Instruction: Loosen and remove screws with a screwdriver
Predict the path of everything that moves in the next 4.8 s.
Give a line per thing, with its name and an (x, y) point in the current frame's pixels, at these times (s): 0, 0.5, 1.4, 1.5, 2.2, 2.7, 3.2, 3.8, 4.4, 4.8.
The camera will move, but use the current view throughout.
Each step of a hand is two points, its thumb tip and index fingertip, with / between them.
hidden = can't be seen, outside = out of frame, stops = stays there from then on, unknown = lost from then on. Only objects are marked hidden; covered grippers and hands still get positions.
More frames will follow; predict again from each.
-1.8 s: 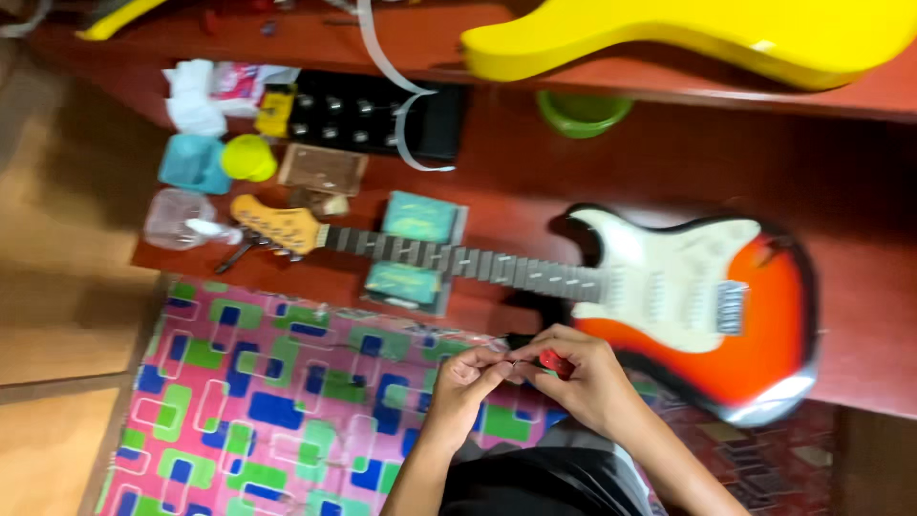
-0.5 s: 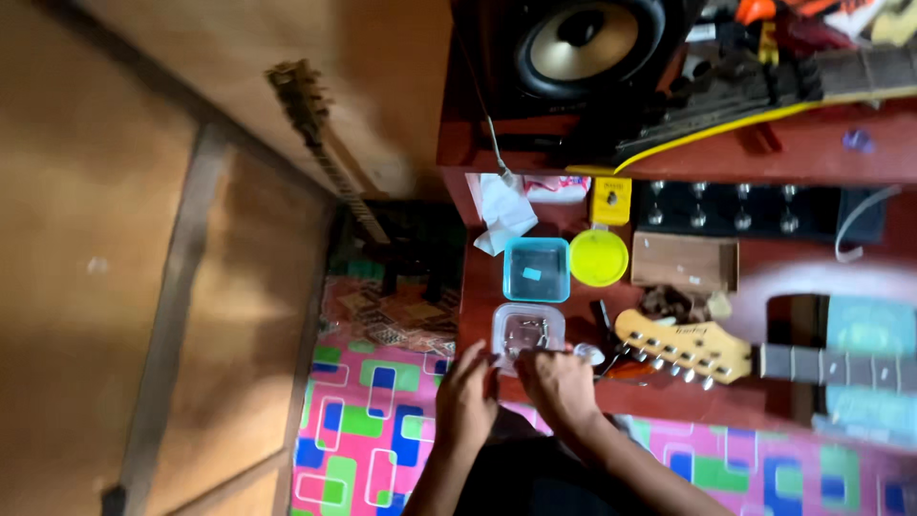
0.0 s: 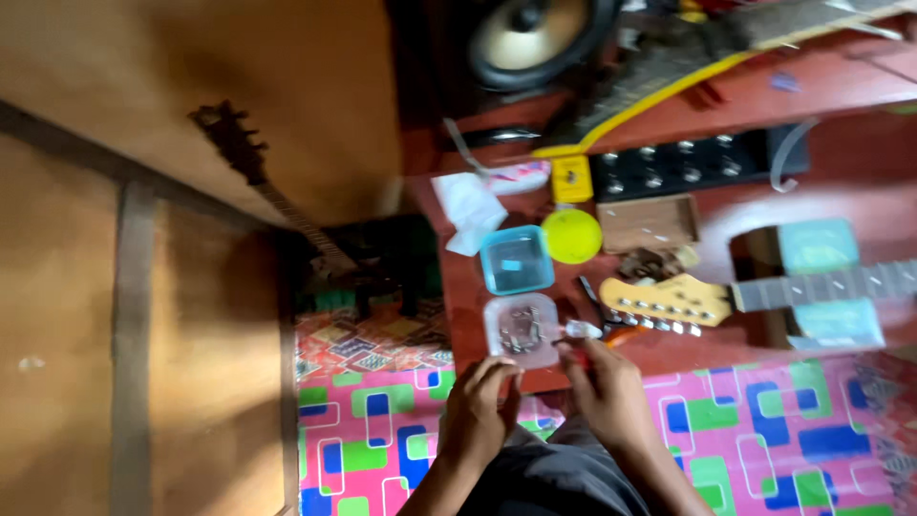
left hand: (513, 375)/(514, 367) outside outside outside outside outside outside outside outside outside
right hand: (553, 358)/(565, 355) outside outside outside outside outside outside outside outside outside

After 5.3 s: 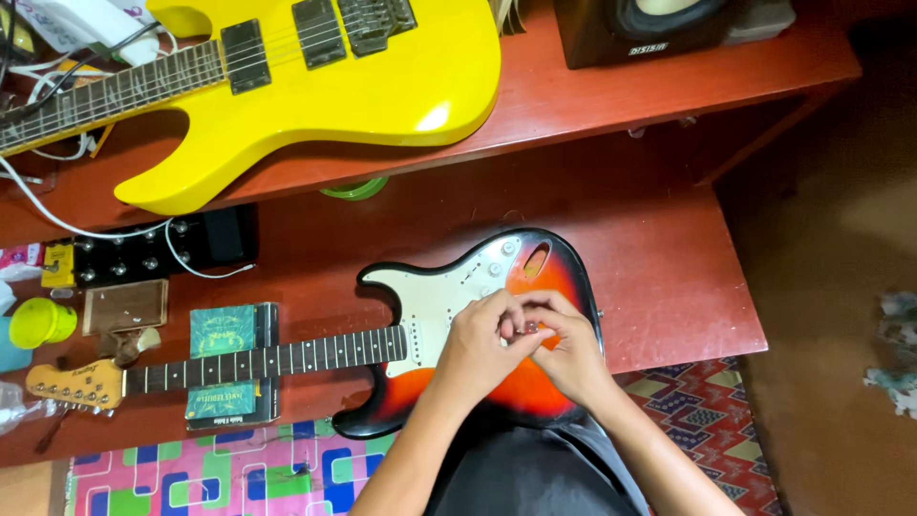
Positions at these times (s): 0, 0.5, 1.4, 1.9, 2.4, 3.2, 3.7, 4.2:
red-handled screwdriver: (529, 327) (518, 318) (517, 319) (521, 309) stops
left hand: (537, 337)/(522, 326) (529, 329)/(515, 319) (536, 319)/(508, 314) (535, 325)/(529, 299) (528, 317)/(531, 300) (523, 311)/(521, 302) (533, 324)/(526, 291) (527, 314)/(528, 304)
right hand: (515, 337)/(513, 322) (511, 336)/(507, 318) (515, 332)/(510, 314) (531, 326)/(519, 305) (527, 325)/(524, 299) (518, 331)/(515, 301) (524, 329)/(521, 310) (523, 329)/(522, 290)

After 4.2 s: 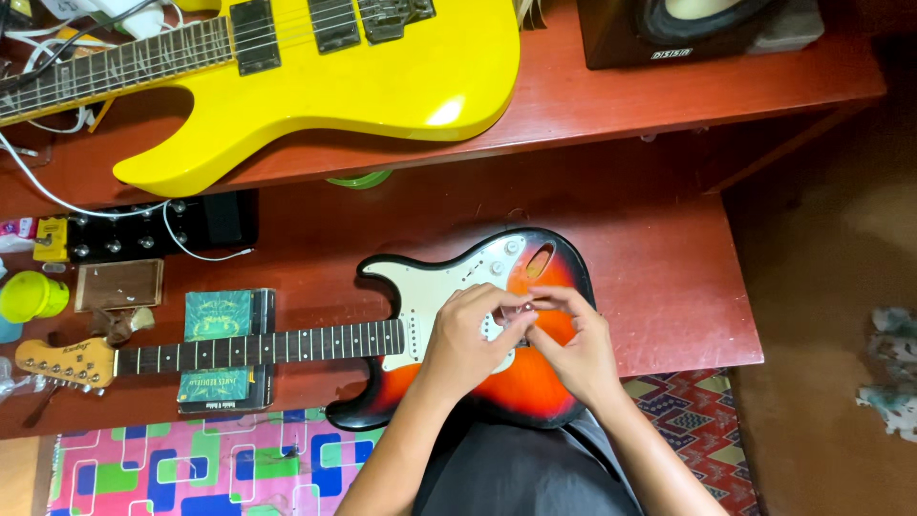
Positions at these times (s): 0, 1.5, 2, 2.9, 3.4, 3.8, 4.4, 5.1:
red-handled screwdriver: (524, 308) (524, 309) (513, 315) (347, 329) (412, 349) (543, 334) (547, 316) (522, 295)
left hand: (531, 314)/(534, 304) (511, 338)/(508, 334) (510, 336)/(504, 336) (228, 323)/(234, 321) (221, 325)/(222, 313) (231, 329)/(230, 306) (478, 338)/(483, 329) (526, 302)/(536, 284)
right hand: (525, 328)/(527, 288) (515, 311)/(521, 304) (507, 319)/(506, 284) (354, 328)/(354, 313) (421, 349)/(425, 341) (554, 327)/(555, 330) (556, 306)/(552, 308) (516, 301)/(518, 291)

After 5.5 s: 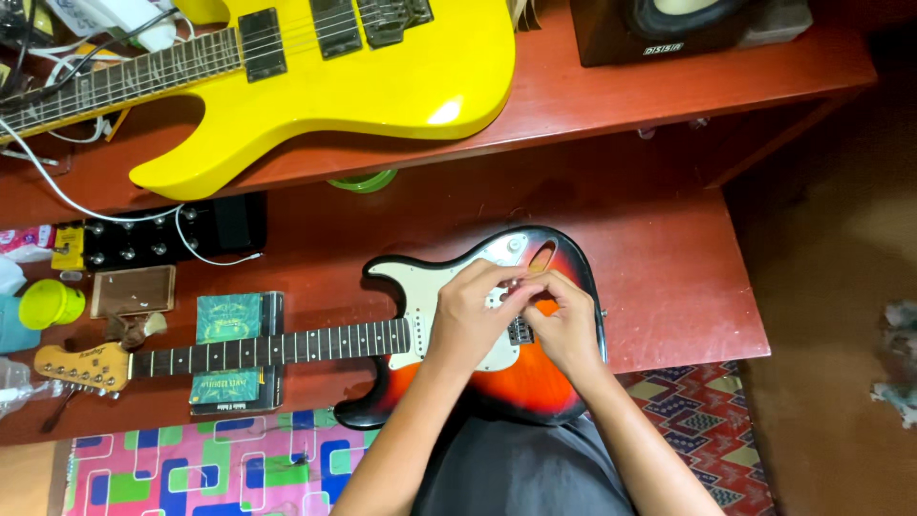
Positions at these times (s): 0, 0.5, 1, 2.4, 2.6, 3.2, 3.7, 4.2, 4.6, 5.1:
right hand: (516, 295)/(518, 291) (510, 300)/(507, 285) (528, 295)/(524, 271) (516, 305)/(525, 277) (530, 303)/(524, 281) (513, 301)/(518, 284) (512, 298)/(510, 282) (520, 300)/(530, 271) (516, 298)/(526, 278) (518, 301)/(517, 284)

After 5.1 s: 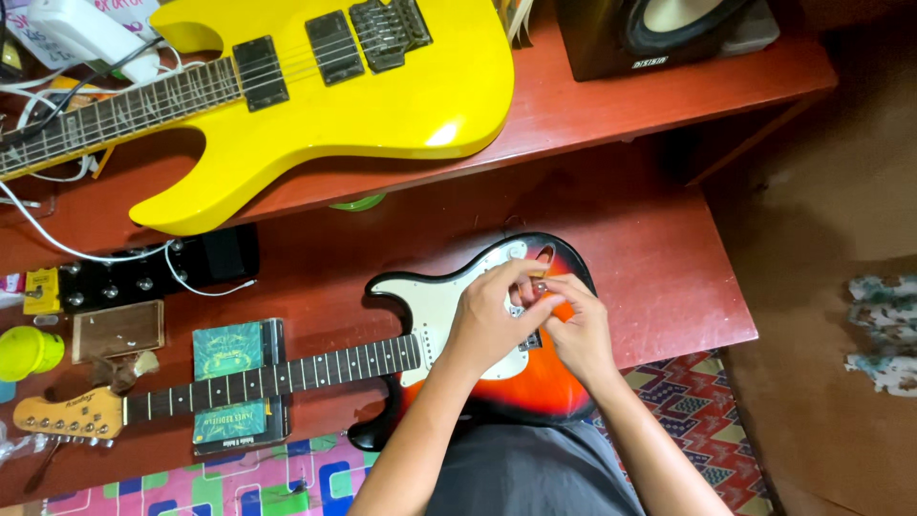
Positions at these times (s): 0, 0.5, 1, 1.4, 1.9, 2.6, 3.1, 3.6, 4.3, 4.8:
red-handled screwdriver: (537, 290) (541, 285) (538, 299) (537, 300) (544, 300) (552, 292) (527, 281) (350, 344) (335, 362) (521, 354)
left hand: (548, 298)/(539, 278) (543, 293)/(544, 279) (548, 305)/(541, 290) (547, 306)/(541, 290) (549, 307)/(552, 295) (519, 323)/(519, 316) (481, 318)/(482, 312) (218, 347)/(221, 340) (223, 363)/(226, 333) (231, 353)/(232, 328)
right hand: (529, 306)/(527, 290) (537, 306)/(543, 276) (528, 311)/(527, 298) (532, 316)/(534, 297) (546, 316)/(544, 292) (546, 304)/(545, 297) (532, 284)/(521, 268) (354, 346)/(353, 336) (340, 363)/(339, 352) (523, 350)/(527, 349)

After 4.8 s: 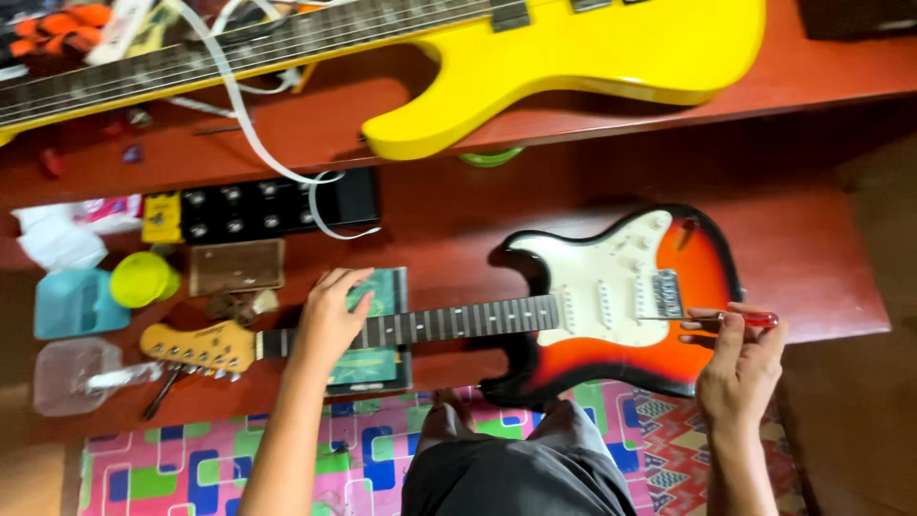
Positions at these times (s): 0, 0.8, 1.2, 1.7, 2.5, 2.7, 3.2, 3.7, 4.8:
red-handled screwdriver: (724, 318) (719, 297) (722, 295) (722, 292) (724, 283) (719, 282) (722, 278) (720, 275) (727, 270)
left hand: (379, 299)/(383, 273) (649, 310)/(654, 305) (649, 309)/(654, 306) (651, 309)/(656, 306) (750, 285)/(751, 273) (759, 285)/(743, 273) (755, 282)/(754, 256) (765, 280)/(754, 255) (766, 277)/(762, 244)
right hand: (732, 313)/(728, 314) (726, 293)/(721, 291) (723, 291)/(716, 288) (723, 290)/(716, 286) (710, 295)/(711, 278) (711, 294)/(708, 281) (702, 295)/(701, 278) (694, 299)/(692, 274) (704, 294)/(705, 269)

